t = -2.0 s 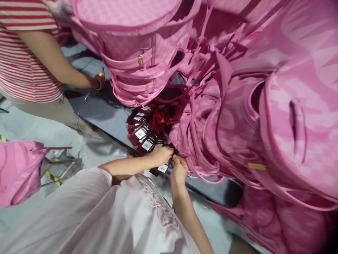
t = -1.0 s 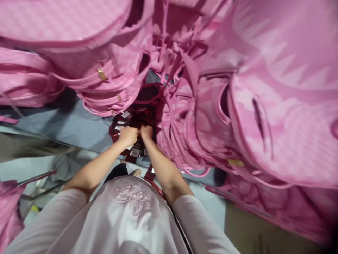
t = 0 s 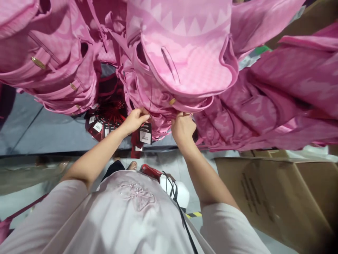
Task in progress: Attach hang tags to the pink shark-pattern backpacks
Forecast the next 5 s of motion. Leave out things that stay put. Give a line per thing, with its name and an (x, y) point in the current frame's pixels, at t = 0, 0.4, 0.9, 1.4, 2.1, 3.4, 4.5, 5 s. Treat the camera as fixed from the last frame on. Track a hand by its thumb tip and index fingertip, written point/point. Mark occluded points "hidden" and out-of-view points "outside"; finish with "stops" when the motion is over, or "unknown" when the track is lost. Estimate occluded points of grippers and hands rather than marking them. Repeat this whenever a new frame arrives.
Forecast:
black and red hang tag: (145, 133) (147, 128) (146, 121) (123, 134) hidden hidden hidden hidden
stack of pink shark-pattern backpacks: (177, 60) (175, 60) (181, 55) (176, 59) (176, 60) (176, 60) (174, 53) (174, 53)
left hand: (149, 117)/(147, 118) (147, 111)/(145, 110) (156, 105)/(153, 106) (125, 112)/(133, 108) (133, 110)/(140, 108) (145, 114)/(151, 113) (142, 118)/(146, 119) (146, 119)/(150, 120)
right hand: (173, 120)/(179, 117) (171, 119)/(176, 120) (166, 118)/(168, 115) (166, 107)/(169, 115) (165, 111)/(167, 117) (158, 120)/(158, 118) (146, 117)/(150, 119) (149, 112)/(152, 117)

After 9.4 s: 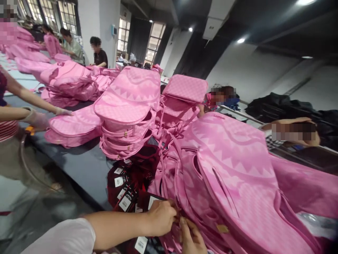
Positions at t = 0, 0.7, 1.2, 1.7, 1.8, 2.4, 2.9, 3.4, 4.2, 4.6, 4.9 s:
black and red hang tag: (153, 205) (148, 210) (150, 211) (146, 212) (145, 212) (147, 210) (165, 226) stops
black and red hang tag: hidden hidden hidden hidden hidden hidden hidden hidden (148, 192) (158, 204) (170, 209)
left hand: (177, 220)/(177, 223) (176, 219)/(176, 219) (176, 216)/(177, 217) (176, 218)/(176, 221) (176, 219)/(175, 222) (176, 215)/(177, 217) (143, 174)/(144, 177) (138, 171)/(135, 174) (163, 182)/(164, 183) (178, 196)/(179, 197) (193, 211)/(196, 213)
right hand: (182, 219)/(184, 221) (178, 217)/(182, 222) (178, 217)/(181, 223) (178, 217)/(181, 222) (179, 217)/(182, 222) (179, 216)/(182, 222) (182, 226)/(184, 231) (141, 176)/(142, 171) (191, 223)/(195, 213) (207, 225)/(210, 218) (218, 238)/(215, 239)

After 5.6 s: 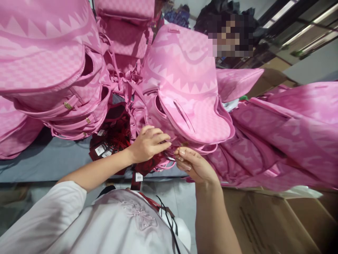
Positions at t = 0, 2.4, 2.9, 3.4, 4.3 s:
black and red hang tag: hidden (150, 136) (143, 149) (144, 150) (146, 148)
left hand: (163, 146)/(171, 145) (171, 146)/(169, 145) (170, 148)/(171, 145) (171, 148)/(170, 147) (167, 149)/(170, 149)

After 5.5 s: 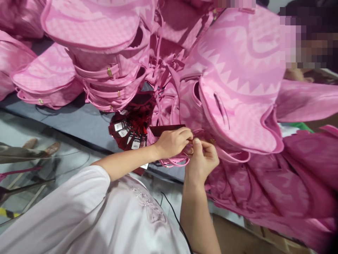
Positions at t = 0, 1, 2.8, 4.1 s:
black and red hang tag: (165, 131) (173, 132) stops
bunch of black and red hang tags: (130, 129) (118, 131) (73, 119) (63, 99)
stack of pink shark-pattern backpacks: (106, 46) (106, 46) (132, 75) (131, 62)
left hand: (187, 138)/(188, 136) (116, 118)/(116, 119) (90, 108)/(93, 108) (55, 89)/(63, 94)
right hand: (197, 138)/(197, 142) (156, 163)/(153, 161) (115, 149)/(114, 145) (119, 111)/(121, 91)

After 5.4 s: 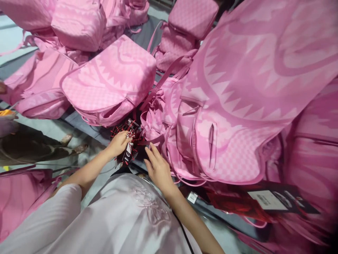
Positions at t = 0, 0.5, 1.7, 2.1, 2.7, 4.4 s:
bunch of black and red hang tags: (128, 143) hidden (235, 115) (230, 117) (226, 119) (246, 127)
stack of pink shark-pattern backpacks: (232, 106) (232, 106) (218, 102) (216, 100) (215, 98) hidden
right hand: (148, 158)/(146, 145) (181, 165)/(258, 158) (249, 187)/(257, 178) unknown

